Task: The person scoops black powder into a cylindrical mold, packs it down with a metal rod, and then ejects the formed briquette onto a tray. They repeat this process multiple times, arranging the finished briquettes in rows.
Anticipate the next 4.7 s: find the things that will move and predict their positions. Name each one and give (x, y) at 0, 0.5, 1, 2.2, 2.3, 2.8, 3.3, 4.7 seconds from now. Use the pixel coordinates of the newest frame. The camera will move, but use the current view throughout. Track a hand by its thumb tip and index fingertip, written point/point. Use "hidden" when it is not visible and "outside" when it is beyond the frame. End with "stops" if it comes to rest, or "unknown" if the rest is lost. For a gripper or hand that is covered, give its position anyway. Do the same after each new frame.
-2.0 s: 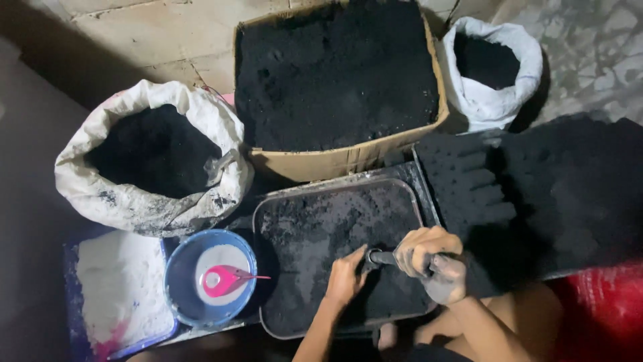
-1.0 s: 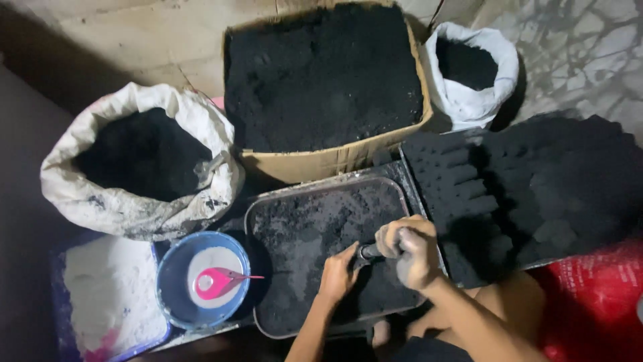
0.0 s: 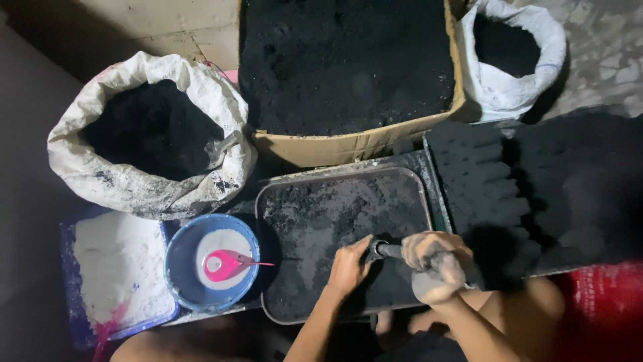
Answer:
metal tamping rod: (405, 254) (415, 254) (410, 232) (409, 254) (410, 255) (441, 273) (424, 249) (414, 249)
left hand: (368, 262)/(373, 236) (369, 260)/(373, 234) (369, 259)/(372, 234) (389, 263)/(377, 240) (397, 254)/(388, 251) (398, 250)/(384, 256) (404, 247)/(385, 252) (394, 247)/(387, 251)
right hand: (439, 252)/(423, 267) (438, 248)/(432, 268) (451, 244)/(428, 250) (434, 239)/(419, 260) (422, 247)/(418, 263) (463, 264)/(445, 282) (446, 251)/(425, 266) (438, 254)/(434, 271)

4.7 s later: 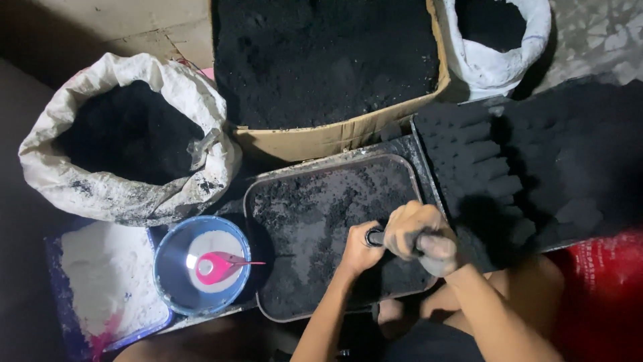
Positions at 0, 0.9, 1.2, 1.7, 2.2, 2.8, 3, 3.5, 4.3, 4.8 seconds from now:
metal tamping rod: (397, 240) (403, 229) (402, 235) (413, 235) (412, 233) (407, 231) (407, 236) (396, 223) (397, 233) (389, 223)
right hand: (420, 244)/(420, 261) (423, 227)/(423, 246) (423, 237)/(415, 259) (440, 218)/(423, 244) (427, 240)/(426, 259) (449, 236)/(422, 257) (430, 240)/(427, 261) (430, 220)/(412, 240) (407, 243)/(413, 260) (408, 231)/(411, 255)

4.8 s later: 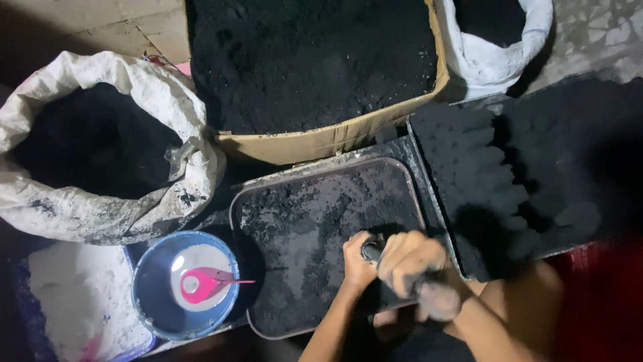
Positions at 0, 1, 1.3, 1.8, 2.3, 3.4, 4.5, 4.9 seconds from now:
cylindrical metal mold: (370, 250) (371, 253) (371, 252) (375, 258) (374, 257) (349, 268) (304, 251) (301, 241)
metal tamping rod: (394, 266) (403, 279) (407, 278) (415, 311) (413, 298) (450, 295) (400, 288) (387, 282)
left hand: (384, 245)/(373, 252) (378, 253)/(373, 258) (381, 251)/(374, 258) (385, 256)/(377, 265) (385, 253)/(374, 263) (369, 259)/(356, 266) (295, 263)/(283, 233) (277, 237)/(282, 219)
right hand: (420, 288)/(418, 299) (436, 270)/(416, 286) (445, 253)/(423, 271) (427, 294)/(424, 304) (436, 258)/(424, 280) (458, 248)/(471, 257) (469, 311)/(451, 276) (423, 324)/(426, 287)

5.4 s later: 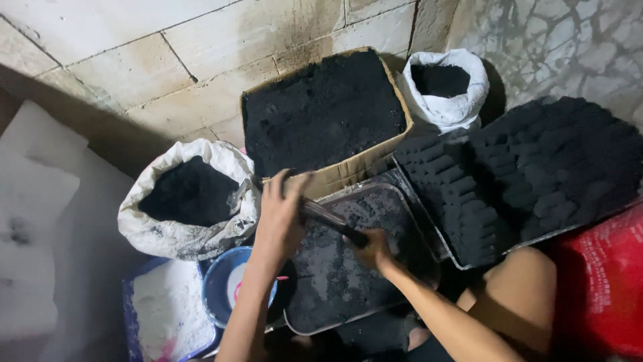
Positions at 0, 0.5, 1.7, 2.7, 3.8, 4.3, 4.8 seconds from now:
cylindrical metal mold: (304, 208) (341, 210) (348, 216) (356, 227) (366, 232) (365, 238) (351, 238)
metal tamping rod: (343, 228) (356, 236) (362, 245) hidden hidden (364, 230) (351, 228)
black cylindrical briquette: hidden (341, 204) (347, 210) (355, 213) (372, 215) (378, 211) (396, 225)
left hand: (291, 214)/(310, 173) (355, 214)/(349, 195) (357, 218)/(356, 205) (365, 226)/(358, 208) (373, 226)/(371, 209) (379, 238)/(365, 219) (359, 231)/(354, 221)
right hand: (346, 244)/(357, 248) (349, 238)/(357, 252) (357, 251)/(367, 261) (395, 241)/(396, 226) (360, 228)/(362, 204) (367, 222)/(367, 202) (399, 235)/(394, 223)

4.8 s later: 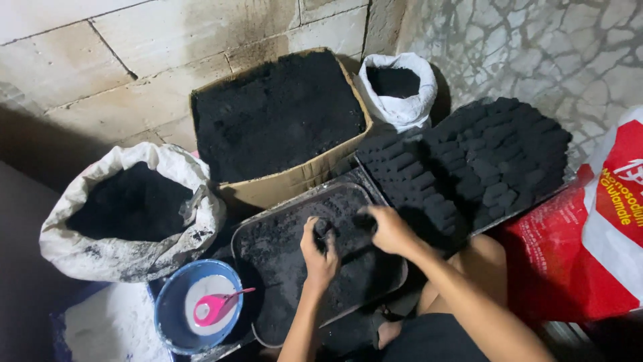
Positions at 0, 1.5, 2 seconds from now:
cylindrical metal mold: (321, 238) (331, 248) (332, 251)
metal tamping rod: (321, 227) (331, 239) (332, 241)
black cylindrical briquette: (365, 221) (431, 203) (440, 189)
left hand: (330, 230)/(324, 220) (335, 241)/(334, 234) (339, 242)/(336, 237)
right hand: (368, 231)/(363, 219) (417, 213)/(431, 189) (427, 195)/(445, 172)

